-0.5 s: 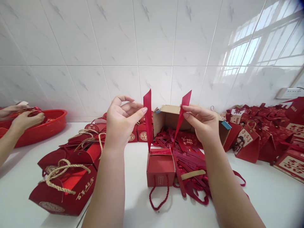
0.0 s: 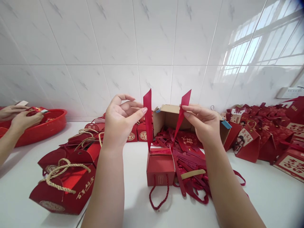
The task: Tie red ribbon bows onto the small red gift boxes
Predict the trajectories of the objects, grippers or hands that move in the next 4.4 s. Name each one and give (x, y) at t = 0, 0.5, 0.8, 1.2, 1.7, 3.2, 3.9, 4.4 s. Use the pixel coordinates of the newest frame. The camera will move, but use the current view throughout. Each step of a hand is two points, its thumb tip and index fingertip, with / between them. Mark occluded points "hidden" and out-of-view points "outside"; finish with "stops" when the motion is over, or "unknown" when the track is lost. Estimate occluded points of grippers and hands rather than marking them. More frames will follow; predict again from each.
red satin ribbon: (149, 118) (154, 122) (166, 117) (169, 121) (170, 127) (160, 153) (159, 157) (160, 153)
left hand: (146, 110)/(134, 102) (156, 111)/(146, 102) (167, 115)/(155, 103) (170, 118)/(161, 105) (168, 117)/(165, 116) (121, 155)/(130, 157) (136, 155)/(137, 152) (154, 151)/(152, 146)
right hand: (186, 114)/(184, 108) (178, 112)/(177, 102) (175, 116)/(171, 110) (173, 118)/(167, 114) (181, 119)/(171, 121) (203, 165)/(199, 165) (207, 148)/(202, 141) (167, 154)/(169, 152)

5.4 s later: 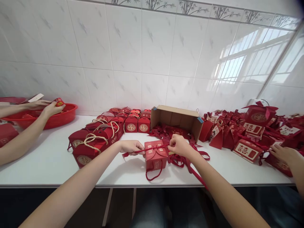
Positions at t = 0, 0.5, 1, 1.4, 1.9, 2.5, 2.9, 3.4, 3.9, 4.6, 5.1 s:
small red gift box with cord handle: (156, 156) (157, 160) (157, 161) (158, 162) (157, 162) (157, 162) (157, 163) (157, 162) (155, 162) stops
red satin ribbon: (153, 149) (154, 150) (159, 149) (162, 147) (159, 146) (159, 146) (161, 146) (161, 144) (157, 148) (153, 145) (158, 148)
left hand: (146, 154)/(141, 156) (146, 147)/(143, 156) (156, 152)/(157, 152) (159, 152)/(157, 150) (155, 143)/(154, 143) (155, 145)/(154, 143) (159, 145)/(160, 141) (157, 141)/(158, 138) (149, 148)/(142, 147) (162, 136)/(161, 140) (154, 148)/(152, 148)
right hand: (170, 147)/(174, 149) (169, 150)/(166, 143) (163, 146)/(171, 156) (168, 142)/(166, 143) (158, 147)/(157, 148) (159, 148)/(158, 149) (162, 146)/(160, 148) (162, 147)/(162, 143) (156, 147)/(155, 148) (153, 150)/(155, 155) (155, 147)/(157, 151)

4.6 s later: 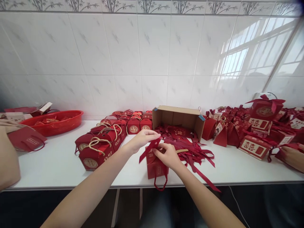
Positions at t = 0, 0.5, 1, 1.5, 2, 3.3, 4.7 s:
red satin ribbon: (154, 144) (159, 147) (158, 147) (156, 149) (156, 149) (158, 150) (154, 153)
left hand: (161, 135)/(161, 139) (155, 148)/(154, 148) (154, 149)/(153, 149) (154, 149)/(153, 149) (154, 147)/(154, 146) (155, 148)/(155, 149) (156, 147)/(154, 150)
right hand: (154, 150)/(156, 154) (156, 147)/(159, 150) (157, 147)/(160, 144) (157, 147)/(154, 148) (158, 148)/(157, 149) (167, 150)/(162, 145) (164, 150)/(153, 154)

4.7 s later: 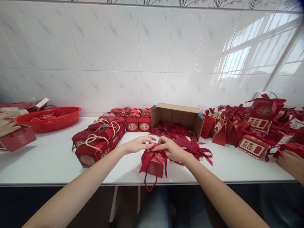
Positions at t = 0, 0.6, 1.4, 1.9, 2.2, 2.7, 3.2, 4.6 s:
red satin ribbon: (152, 151) (153, 151) (153, 149) (155, 148) (156, 148) (156, 148) (157, 148) (159, 150)
left hand: (153, 146)/(152, 149) (154, 146)/(151, 147) (151, 146)/(153, 147) (159, 143)/(153, 146) (159, 147)/(153, 148) (159, 143)/(153, 146) (160, 148)/(153, 146) (161, 150)/(153, 151)
right hand: (162, 148)/(151, 152) (162, 148)/(151, 151) (162, 148)/(152, 152) (159, 141)/(163, 140) (160, 141)/(164, 142) (160, 142)/(163, 142) (161, 140)/(169, 141) (163, 143)/(169, 147)

